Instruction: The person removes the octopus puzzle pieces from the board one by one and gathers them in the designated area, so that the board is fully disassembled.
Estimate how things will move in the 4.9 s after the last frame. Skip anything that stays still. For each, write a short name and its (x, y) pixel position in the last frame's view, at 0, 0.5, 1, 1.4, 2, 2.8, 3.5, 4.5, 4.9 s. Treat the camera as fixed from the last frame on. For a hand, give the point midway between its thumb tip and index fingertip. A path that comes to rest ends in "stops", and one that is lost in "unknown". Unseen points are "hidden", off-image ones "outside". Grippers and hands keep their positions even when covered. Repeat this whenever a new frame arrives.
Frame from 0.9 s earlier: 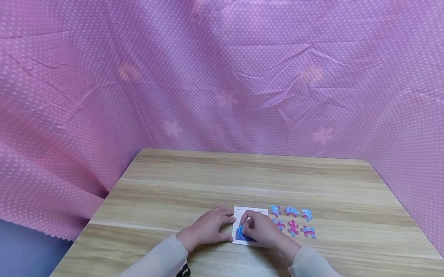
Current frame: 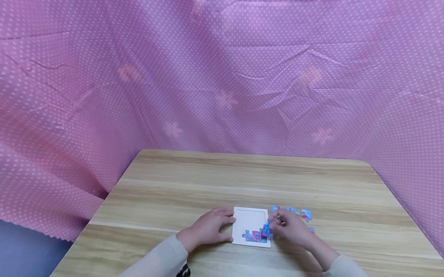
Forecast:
blue corner puzzle piece: (266, 231) (279, 241) stops
blue and purple edge puzzle piece: (250, 235) (250, 235) (250, 235) (250, 235) (249, 234) (255, 234) (289, 242) (296, 249) (296, 249)
right hand: (265, 224) (276, 234) (272, 231) (254, 230) (247, 236) (252, 229) (285, 238) (272, 232) (259, 231)

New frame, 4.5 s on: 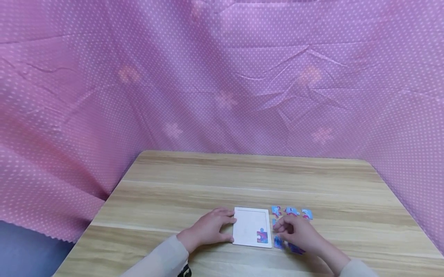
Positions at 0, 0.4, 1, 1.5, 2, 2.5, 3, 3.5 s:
pink and blue corner puzzle piece: (263, 236) (263, 236) (263, 238) (263, 238) (273, 236) (299, 243) (314, 251) (315, 251)
right hand: (273, 233) (259, 231) (257, 234) (258, 234) (270, 231) (295, 235) (309, 244) (311, 243)

